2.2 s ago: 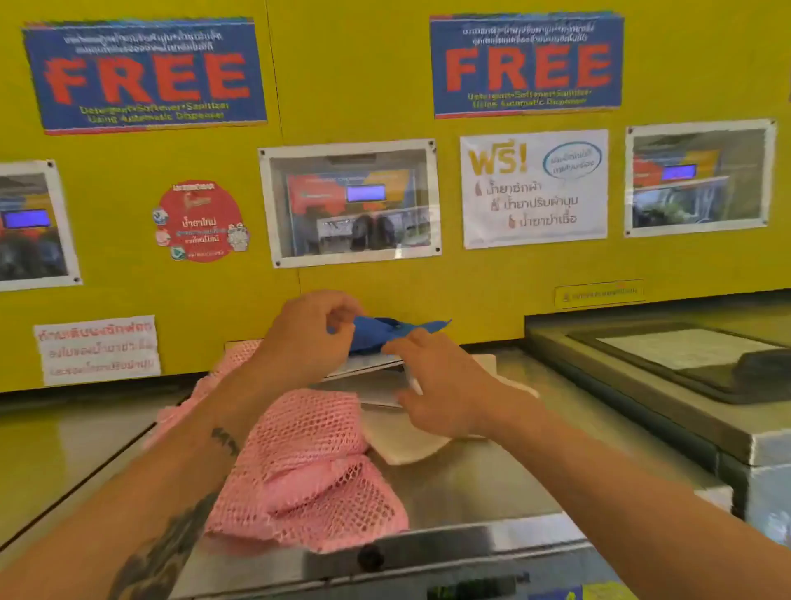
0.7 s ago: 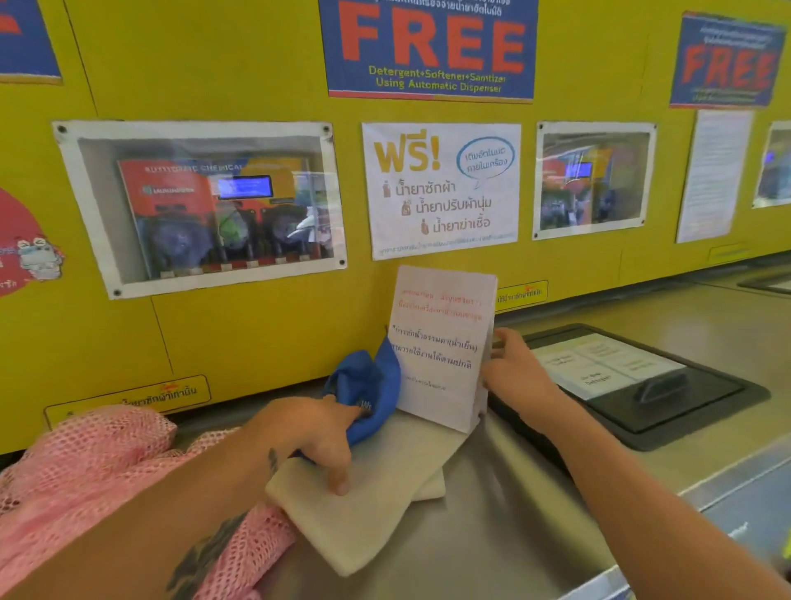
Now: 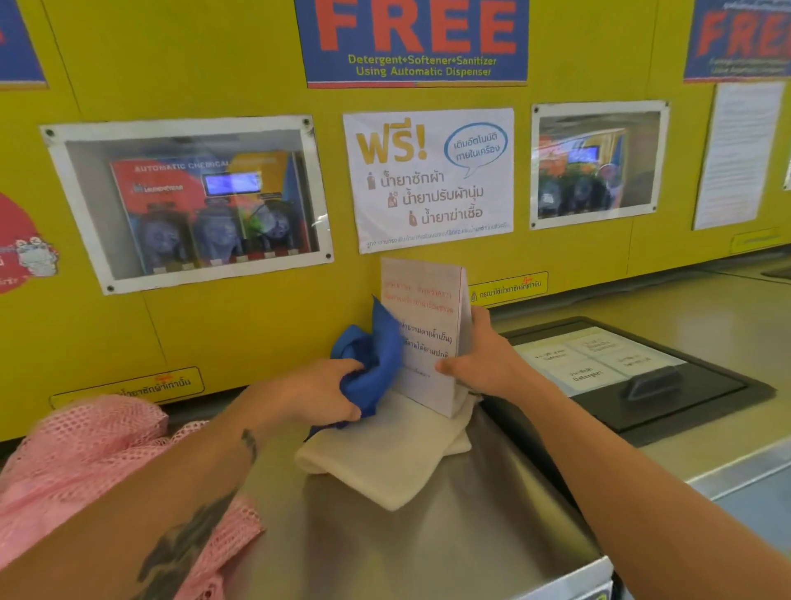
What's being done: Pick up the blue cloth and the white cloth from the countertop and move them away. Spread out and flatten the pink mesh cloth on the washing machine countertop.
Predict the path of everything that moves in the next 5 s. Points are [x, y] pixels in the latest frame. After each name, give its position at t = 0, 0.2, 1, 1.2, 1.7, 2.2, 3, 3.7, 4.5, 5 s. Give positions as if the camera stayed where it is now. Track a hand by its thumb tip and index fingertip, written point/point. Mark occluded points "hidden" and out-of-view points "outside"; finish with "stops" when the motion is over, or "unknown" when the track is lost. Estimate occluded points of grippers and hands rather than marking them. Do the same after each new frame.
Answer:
pink mesh laundry bag: [87, 445] [87, 445] [87, 445] [87, 445] [72, 424] [71, 434] outside outside outside outside
pink mesh laundry bag with white tag: [198, 544] [198, 544] [174, 579] [152, 511] [123, 515] [75, 559] stops
left hand: [359, 414]/[363, 382] [323, 393]/[335, 356] [22, 592]/[78, 495] outside/[2, 508] outside outside outside outside outside outside
right hand: [438, 366]/[461, 313] [442, 357]/[476, 280] [141, 559]/[140, 529] [179, 460]/[180, 463] [57, 453]/[56, 403] [71, 446]/[39, 405] outside outside outside outside

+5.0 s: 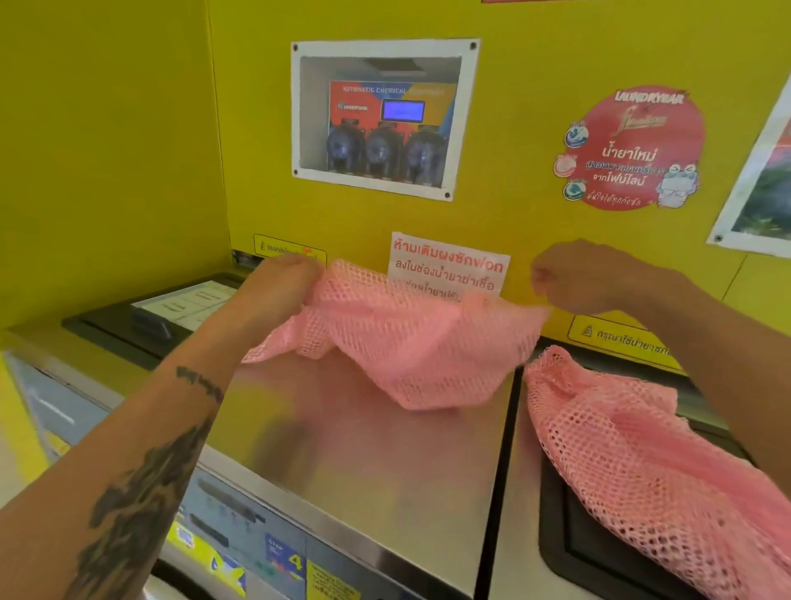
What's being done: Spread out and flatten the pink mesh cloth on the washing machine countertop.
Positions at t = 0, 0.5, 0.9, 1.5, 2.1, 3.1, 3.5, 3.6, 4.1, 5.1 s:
pink mesh laundry bag: [414, 336] [407, 362] [429, 367] [459, 456] [484, 469] [583, 474] [554, 491] [539, 480] [516, 441] [423, 445]
left hand: [322, 270]/[327, 263] [358, 358]/[371, 280] [350, 345]/[369, 339] [434, 371]/[439, 343] [504, 422]/[503, 377] [480, 349]/[474, 330] [445, 331]/[432, 324] [444, 367]/[447, 349] [390, 285]/[388, 251] [406, 378]/[401, 355]
right hand: [551, 280]/[548, 294] [447, 424]/[437, 411] [515, 308]/[497, 293] [503, 374]/[477, 362] [608, 386]/[591, 372] [613, 419]/[588, 381] [634, 359]/[609, 348] [612, 394]/[585, 374] [580, 367]/[595, 326] [486, 381]/[490, 347]

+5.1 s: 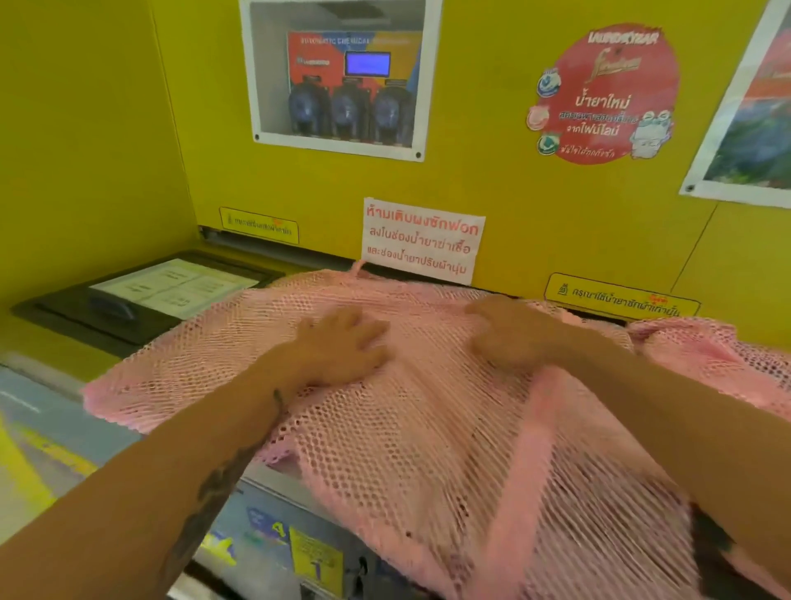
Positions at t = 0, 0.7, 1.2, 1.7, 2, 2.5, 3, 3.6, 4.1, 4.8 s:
pink mesh laundry bag: [395, 408] [416, 421] [626, 431] stops
pink mesh laundry bag with white tag: [717, 365] [717, 365] outside outside [753, 442] [724, 462] [736, 446] [701, 447] [692, 449] [747, 419]
right hand: [462, 343]/[466, 310] [563, 396]/[550, 354] outside/[761, 446] outside outside/[776, 368] [739, 374]/[757, 389] outside outside [769, 371]/[759, 374] outside

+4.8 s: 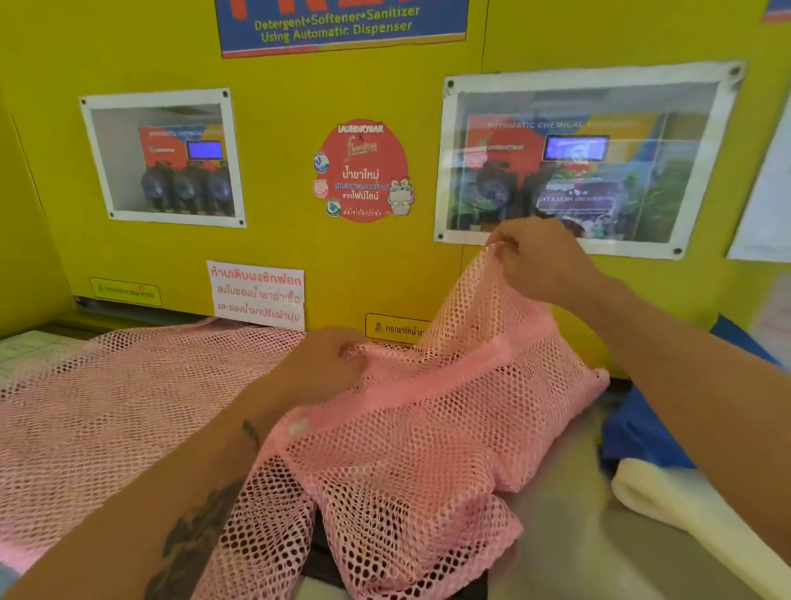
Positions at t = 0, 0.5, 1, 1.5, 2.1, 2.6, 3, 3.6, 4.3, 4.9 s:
pink mesh laundry bag with white tag: [445, 427] [300, 360] [168, 380] [165, 420] [116, 424] [144, 453] [158, 470] [189, 429] [189, 468] [158, 436]
left hand: [361, 346]/[368, 337] [122, 257]/[124, 265] outside [54, 405]/[64, 381] [174, 533]/[195, 524] [177, 548]/[174, 548] outside [280, 520]/[311, 471] [201, 444]/[229, 424] [103, 370]/[113, 358]
right hand: [508, 247]/[496, 250] [376, 192]/[376, 192] [192, 251]/[190, 249] [187, 324]/[189, 323] [295, 451]/[276, 441] [271, 503]/[270, 504] [317, 445]/[292, 448] [375, 371]/[393, 361] [306, 409]/[299, 390] [213, 346]/[202, 317]

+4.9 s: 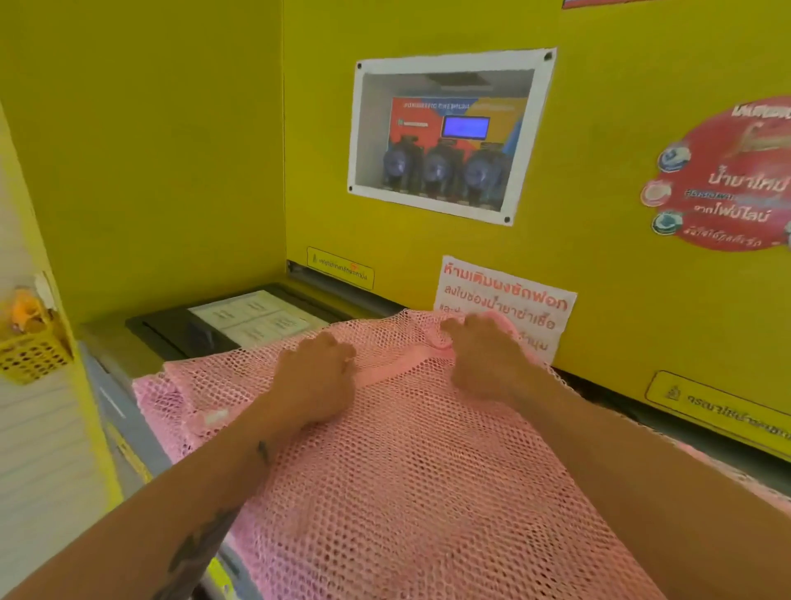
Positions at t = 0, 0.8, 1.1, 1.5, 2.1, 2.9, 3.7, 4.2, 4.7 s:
pink mesh laundry bag: [158, 402] [158, 402] [158, 402] [158, 402] [158, 402] [158, 402] [397, 555] [381, 516] [389, 473]
pink mesh laundry bag with white tag: [408, 464] [385, 446] [387, 450] [385, 454] [358, 460] [462, 542] [487, 566] [511, 592] [449, 506]
left hand: [352, 365]/[353, 349] [234, 293]/[242, 302] [183, 339]/[189, 330] [266, 388]/[270, 365] [275, 374]/[282, 351] outside outside outside [283, 456]/[286, 497]
right hand: [458, 364]/[444, 324] [445, 280]/[448, 280] [427, 301]/[433, 278] [414, 341]/[416, 328] [397, 346]/[401, 347] outside outside [773, 535]/[775, 574] [579, 405]/[580, 399]

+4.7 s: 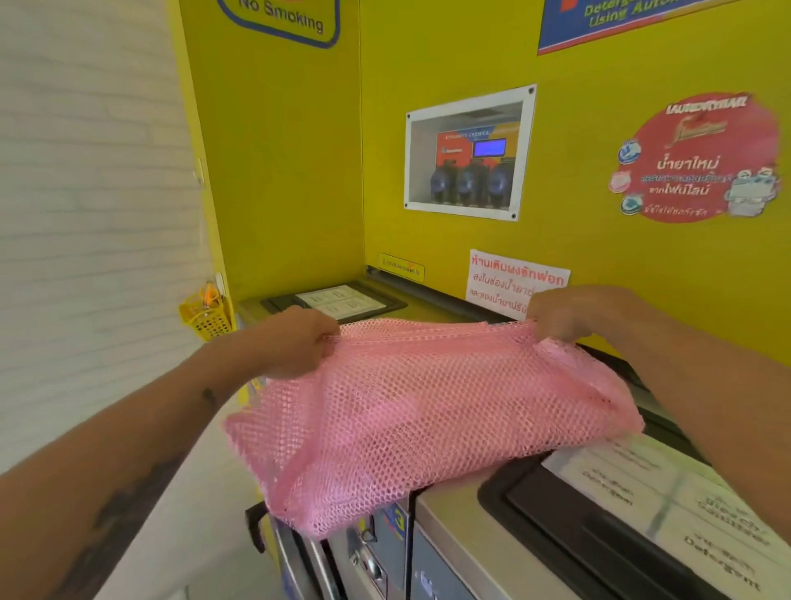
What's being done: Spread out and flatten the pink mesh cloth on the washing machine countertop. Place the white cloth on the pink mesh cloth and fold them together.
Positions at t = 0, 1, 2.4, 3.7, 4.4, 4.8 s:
pink mesh laundry bag: [426, 421] [375, 374] [434, 382] hidden hidden hidden
pink mesh laundry bag with white tag: [426, 396] [380, 364] [437, 368] hidden hidden hidden
left hand: [323, 341]/[321, 355] [311, 315]/[323, 301] [336, 331]/[328, 346] outside outside outside
right hand: [534, 342]/[538, 339] [457, 290]/[459, 285] [478, 377]/[494, 347] outside unknown

